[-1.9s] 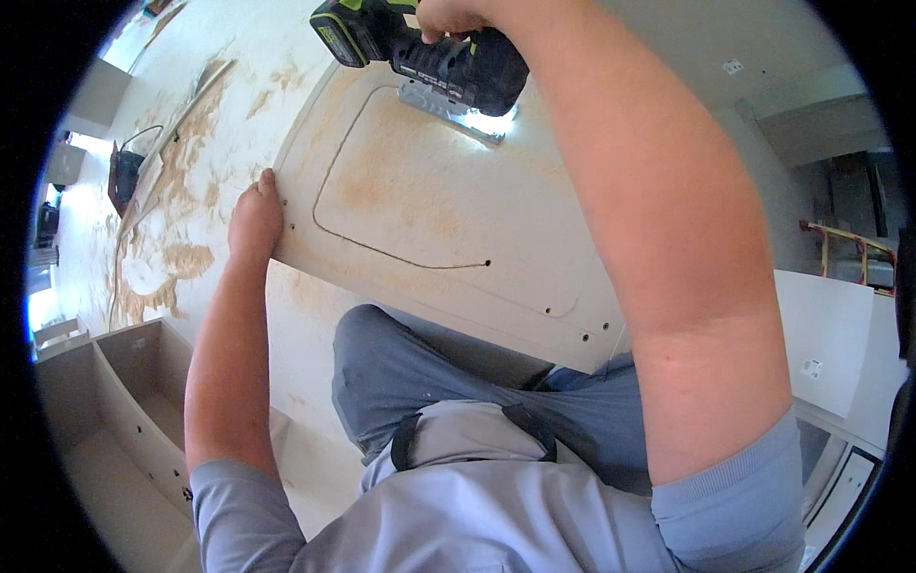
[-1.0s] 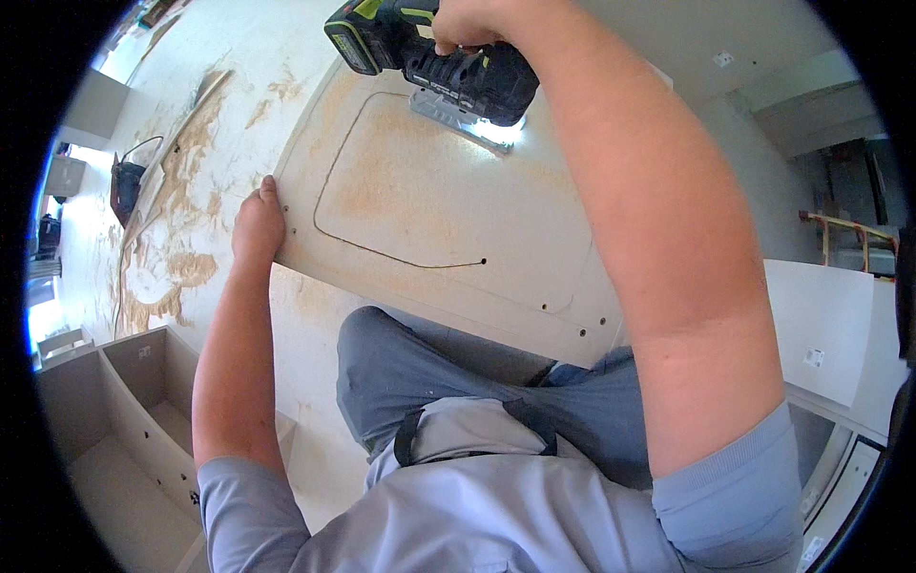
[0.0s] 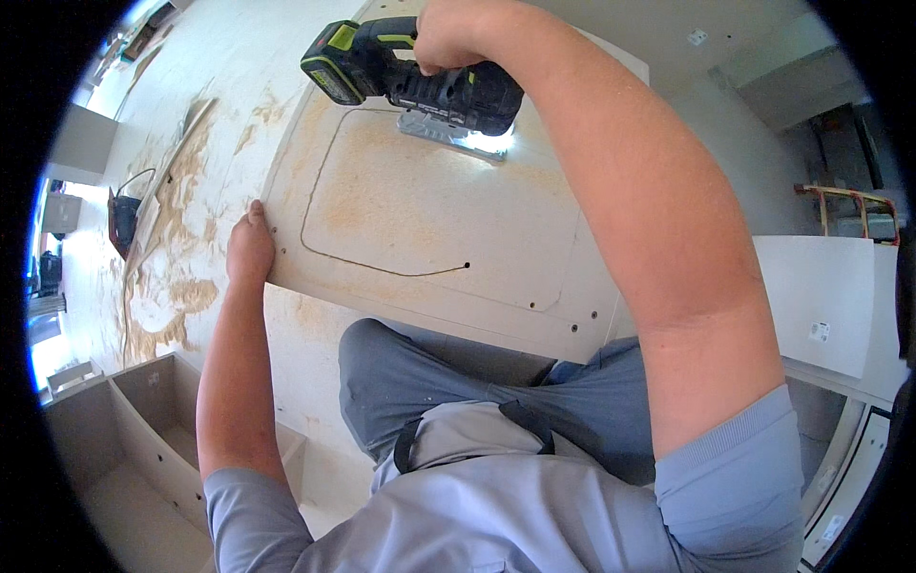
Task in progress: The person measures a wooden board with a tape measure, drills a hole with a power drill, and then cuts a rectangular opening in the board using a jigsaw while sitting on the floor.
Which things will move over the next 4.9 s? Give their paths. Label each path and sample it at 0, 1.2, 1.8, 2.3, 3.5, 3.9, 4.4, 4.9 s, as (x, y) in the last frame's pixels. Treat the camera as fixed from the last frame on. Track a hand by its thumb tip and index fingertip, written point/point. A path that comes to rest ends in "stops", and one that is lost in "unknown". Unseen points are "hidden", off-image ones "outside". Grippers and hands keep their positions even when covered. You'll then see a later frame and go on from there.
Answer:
black and green cordless jigsaw: (432, 86) (452, 90) (468, 91) (478, 94) (498, 101) (505, 103) (514, 108) (533, 104)
right hand: (444, 56)/(447, 48) (472, 64)/(472, 57) (487, 65)/(489, 61) (494, 75)/(491, 66) (512, 82)/(513, 72) (520, 88)/(519, 77) (532, 97)/(528, 80) (541, 87)/(553, 78)

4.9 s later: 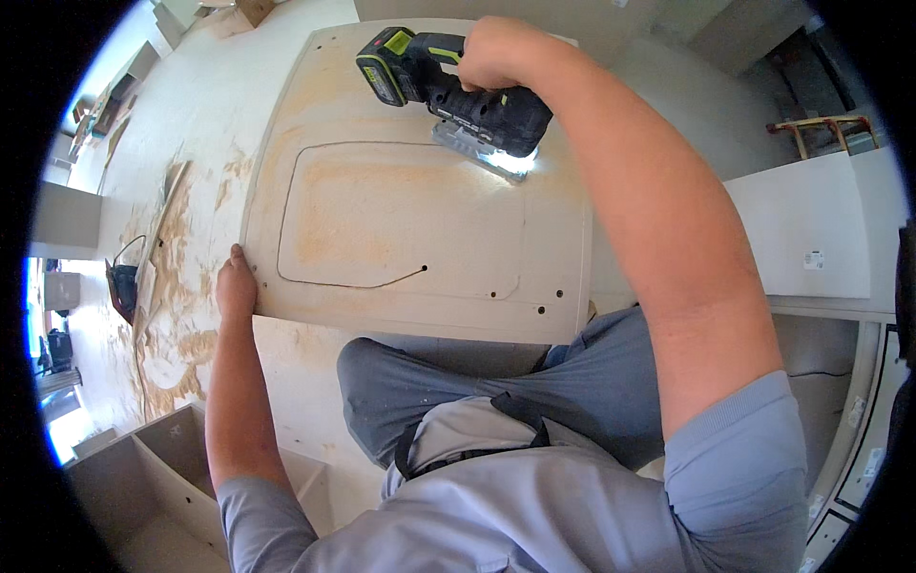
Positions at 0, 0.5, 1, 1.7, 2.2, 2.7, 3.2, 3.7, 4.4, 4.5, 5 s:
black and green cordless jigsaw: (469, 103) (477, 100) (487, 98) (511, 99) (539, 96) (555, 103) (547, 112) (554, 114) (553, 117) stops
right hand: (472, 86)/(484, 75) (478, 83)/(493, 77) (461, 82)/(502, 88) (483, 64)/(498, 61) (517, 51)/(537, 58) (548, 50)/(563, 63) (602, 127)/(580, 93) (608, 83)/(589, 89) (608, 87)/(593, 94) stops

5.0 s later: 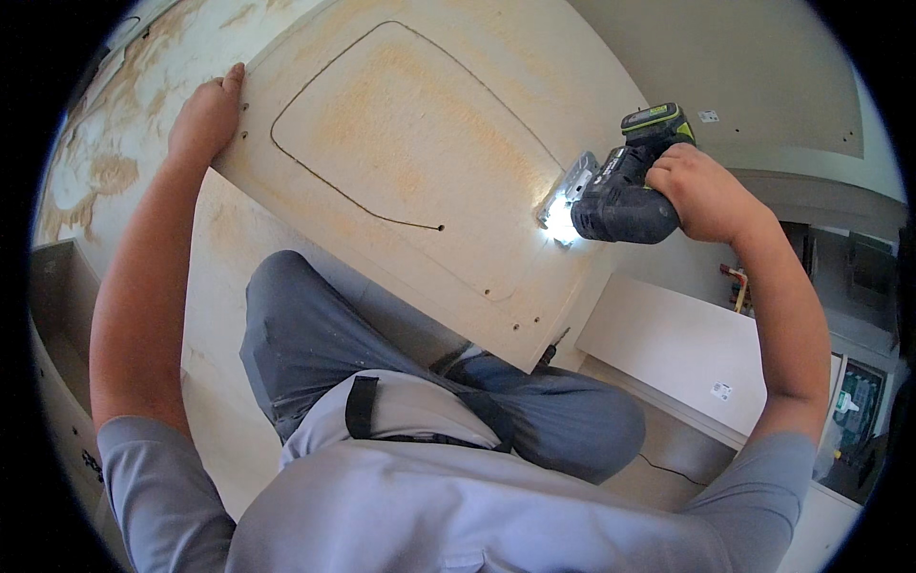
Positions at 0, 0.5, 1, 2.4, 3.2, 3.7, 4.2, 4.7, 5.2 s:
black and green cordless jigsaw: (618, 186) (617, 192) (616, 197) (620, 202) (623, 205) (626, 202) (629, 201) (628, 212) (623, 225)
left hand: (239, 67)/(228, 92) (237, 64)/(223, 92) (238, 60)/(226, 85) (250, 30)/(236, 50) (263, 15)/(259, 12) (252, 17)/(262, 1) outside/(262, 8) (284, 1)/outside outside/(283, 0)
right hand: (675, 199)/(663, 194) (678, 205)/(664, 202) (680, 213)/(667, 207) (681, 216)/(670, 209) (685, 219)/(673, 212) (686, 213)/(677, 208) (687, 212)/(678, 205) (689, 221)/(677, 208) (685, 243)/(673, 229)

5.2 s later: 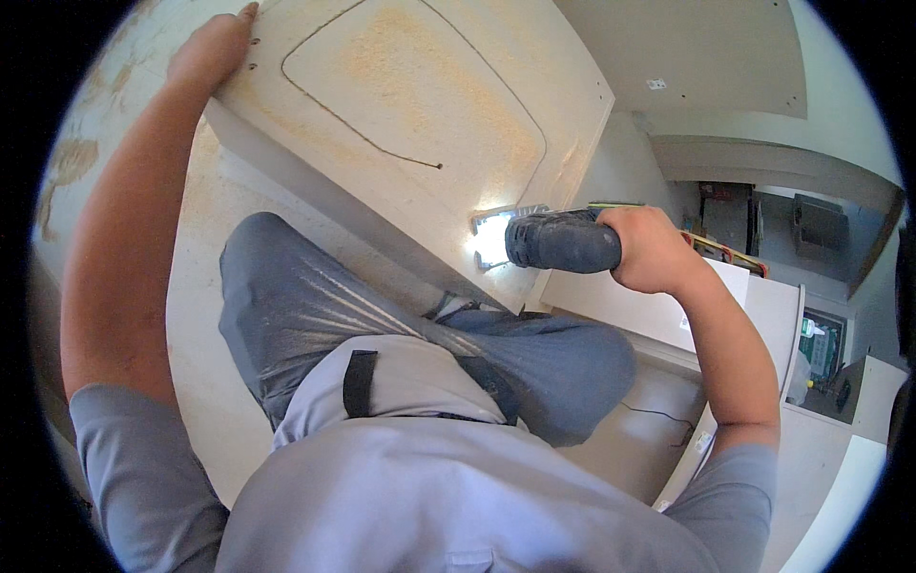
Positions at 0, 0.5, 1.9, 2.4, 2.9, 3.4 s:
black and green cordless jigsaw: (558, 238) (547, 280) (539, 287) (537, 288) (536, 291) (545, 293)
left hand: (249, 13)/(233, 22) (237, 18)/(220, 42) (227, 19)/(213, 37) (224, 17)/(208, 39) (219, 17)/(204, 38) (219, 29)/(206, 41)
right hand: (617, 258)/(607, 243) (594, 305)/(594, 285) (583, 310)/(588, 291) (582, 314)/(587, 292) (584, 319)/(591, 298) (578, 323)/(594, 269)

